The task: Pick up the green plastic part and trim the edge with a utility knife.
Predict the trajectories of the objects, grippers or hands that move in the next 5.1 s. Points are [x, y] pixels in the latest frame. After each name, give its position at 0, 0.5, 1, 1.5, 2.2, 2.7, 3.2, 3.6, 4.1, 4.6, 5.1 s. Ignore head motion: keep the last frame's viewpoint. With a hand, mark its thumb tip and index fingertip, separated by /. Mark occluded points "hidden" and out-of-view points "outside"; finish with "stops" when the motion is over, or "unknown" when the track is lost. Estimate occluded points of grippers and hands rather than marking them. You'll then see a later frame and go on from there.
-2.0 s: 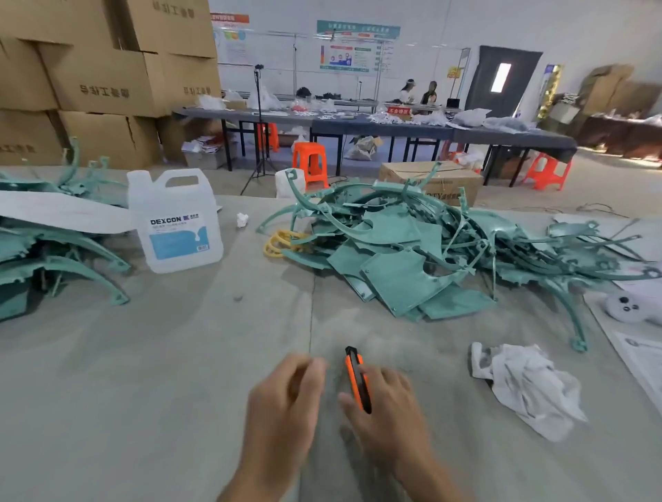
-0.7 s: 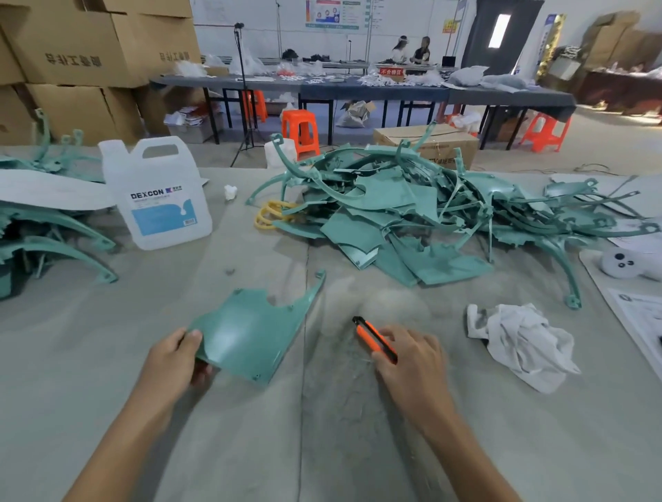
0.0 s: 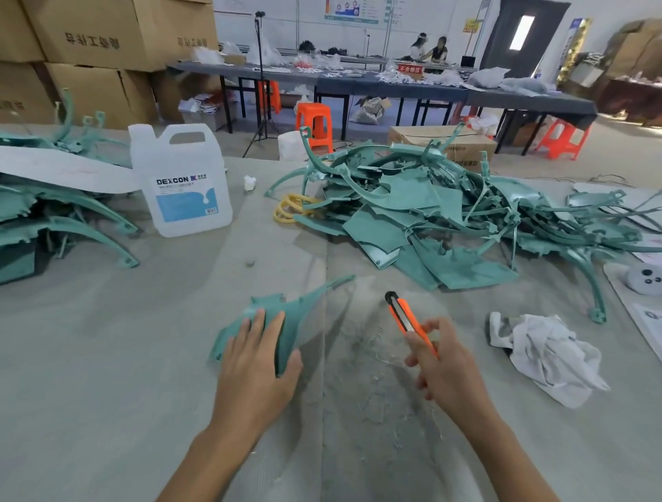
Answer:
green plastic part with curved arm: [271, 326] [274, 315] [289, 336] [289, 343] [283, 341] [283, 343] [281, 343] [287, 345] [292, 345] [290, 348] [285, 342]
orange and black utility knife: [410, 325] [401, 352] [400, 363] [338, 375] [342, 379] [335, 377] [334, 377] [352, 347] [371, 333] [350, 343] [400, 303]
left hand: [295, 348]/[276, 307] [272, 320]/[269, 306] [289, 340]/[288, 324] [289, 350]/[291, 330] [282, 349]/[287, 334] [280, 348]/[290, 338] [283, 345]/[291, 323] [285, 348]/[290, 326] [279, 359]/[284, 322] [279, 359]/[284, 323] [283, 342]/[289, 330]
right hand: [410, 333]/[416, 334] [405, 366]/[388, 344] [405, 373]/[389, 359] [351, 403]/[339, 381] [348, 390]/[344, 385] [338, 393]/[342, 388] [344, 396]/[354, 402] [361, 361]/[377, 381] [376, 344]/[384, 352] [353, 348]/[363, 352] [399, 308]/[404, 319]

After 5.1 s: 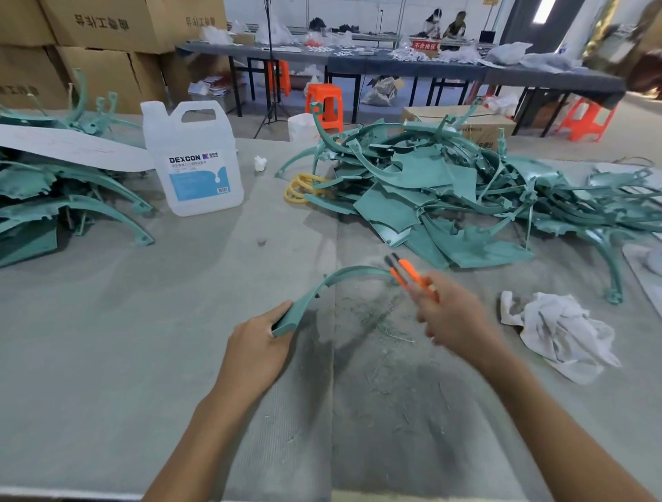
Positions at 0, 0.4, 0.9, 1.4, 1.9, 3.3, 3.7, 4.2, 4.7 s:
green plastic part with curved arm: [297, 312] [297, 301] [299, 300] [300, 306] [300, 297] [278, 337] [297, 335] [306, 350] [309, 351]
orange and black utility knife: [411, 279] [359, 290] [397, 281] [416, 265] [414, 271] [372, 300] [371, 312] [352, 327] [381, 269]
left hand: [295, 314]/[301, 304] [293, 306]/[302, 315] [293, 309]/[288, 314] [294, 313]/[302, 313] [294, 307]/[300, 317] [286, 338]/[238, 310] [339, 353]/[302, 316] [341, 371]/[305, 313] [341, 369]/[306, 311]
right hand: [410, 284]/[414, 295] [357, 297]/[362, 303] [393, 283]/[400, 300] [414, 267]/[423, 290] [411, 277]/[416, 288] [373, 306]/[375, 305] [369, 317]/[372, 311] [353, 329]/[354, 327] [380, 268]/[391, 278]

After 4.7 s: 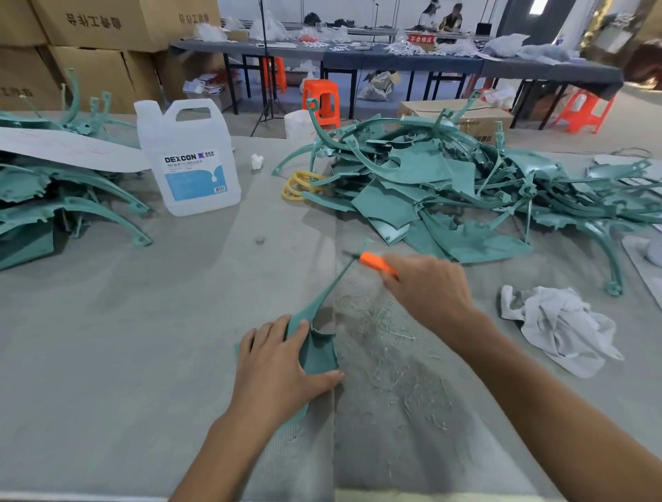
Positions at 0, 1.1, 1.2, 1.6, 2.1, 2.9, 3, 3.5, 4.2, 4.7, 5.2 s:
orange and black utility knife: [381, 266] [387, 224] [401, 213] [358, 320] [409, 253] [404, 243] [390, 254] [383, 263] [392, 263] [393, 267] [383, 271]
right hand: [379, 266]/[390, 275] [405, 222]/[414, 235] [415, 208]/[428, 219] [356, 321]/[368, 322] [408, 260]/[409, 246] [407, 251]/[405, 245] [392, 261]/[387, 254] [383, 266]/[379, 261] [391, 267]/[388, 266] [391, 275]/[391, 266] [385, 286]/[384, 257]

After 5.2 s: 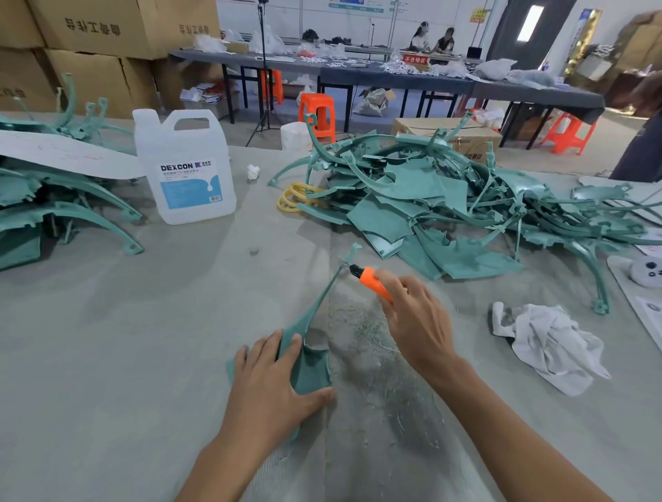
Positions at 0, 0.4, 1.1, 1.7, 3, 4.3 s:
green plastic part with curved arm: [303, 362] [302, 362] [305, 328] [321, 310] stops
orange and black utility knife: [376, 286] [373, 303] [363, 329] [372, 311] [379, 304] [382, 310]
left hand: [333, 385]/[297, 326] [330, 389]/[300, 323] [328, 357]/[292, 312] [346, 333]/[302, 281] [340, 334]/[306, 280] [338, 334]/[305, 279]
right hand: [378, 300]/[379, 271] [370, 308]/[367, 289] [364, 332]/[354, 314] [375, 313]/[366, 296] [382, 307]/[372, 294] [382, 313]/[373, 308]

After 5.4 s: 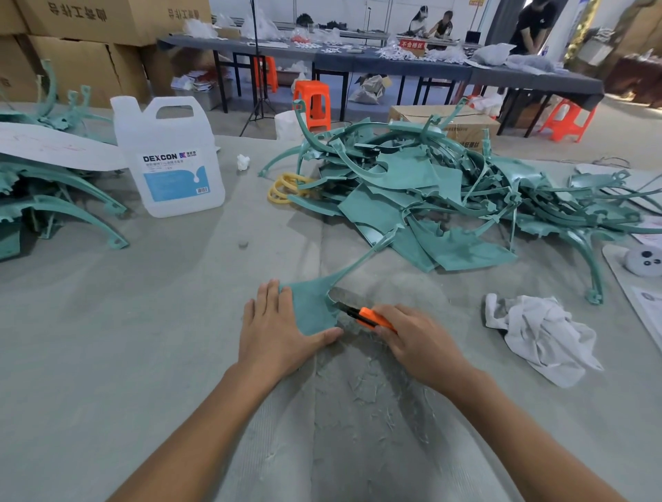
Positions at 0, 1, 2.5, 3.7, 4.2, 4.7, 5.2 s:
green plastic part with curved arm: [309, 305] [308, 305] [312, 308] [329, 306] stops
orange and black utility knife: [372, 318] [377, 313] [385, 310] [375, 310] [369, 310] [384, 296] [397, 273]
left hand: [339, 327]/[282, 283] [329, 330]/[283, 284] [332, 356]/[292, 295] [314, 307]/[316, 307] [313, 306]/[314, 312] [309, 302]/[309, 313] [314, 305]/[314, 310]
right hand: [377, 324]/[371, 313] [378, 320]/[373, 308] [387, 318]/[382, 306] [375, 315]/[365, 294] [370, 317]/[356, 293] [386, 302]/[378, 272] [400, 276]/[392, 260]

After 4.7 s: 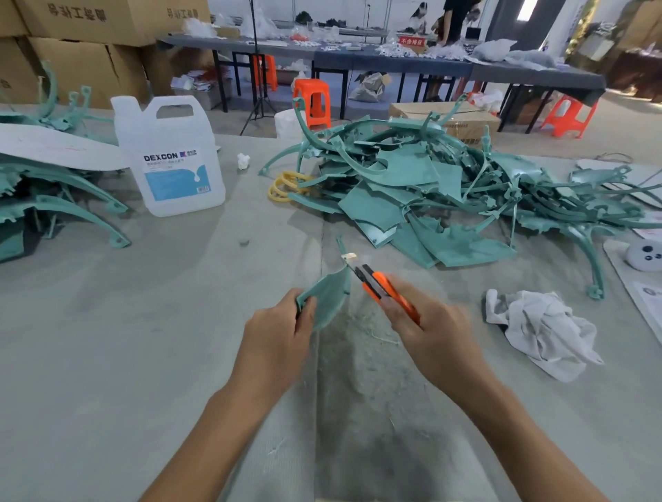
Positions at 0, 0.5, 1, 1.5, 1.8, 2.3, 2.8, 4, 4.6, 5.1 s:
green plastic part with curved arm: [327, 295] [331, 298] [330, 301] [327, 302] [329, 296] [286, 286] [340, 331] [332, 309] [334, 337] [309, 305]
orange and black utility knife: [385, 291] [397, 269] [370, 292] [360, 302] [384, 295] [452, 292] [330, 283] [348, 244] [393, 309] [377, 342]
left hand: [311, 297]/[310, 309] [315, 300]/[316, 306] [315, 301]/[314, 306] [311, 296]/[312, 302] [313, 298]/[313, 302] [240, 268]/[260, 262] [305, 309]/[322, 307] [290, 290]/[304, 299] [314, 300]/[325, 311] [313, 306]/[324, 280]
right hand: [387, 298]/[379, 268] [400, 272]/[392, 255] [370, 300]/[357, 280] [359, 307]/[348, 285] [384, 299]/[375, 279] [451, 277]/[447, 258] [330, 284]/[345, 288] [348, 245]/[368, 255] [361, 316]/[363, 298] [342, 332]/[346, 320]

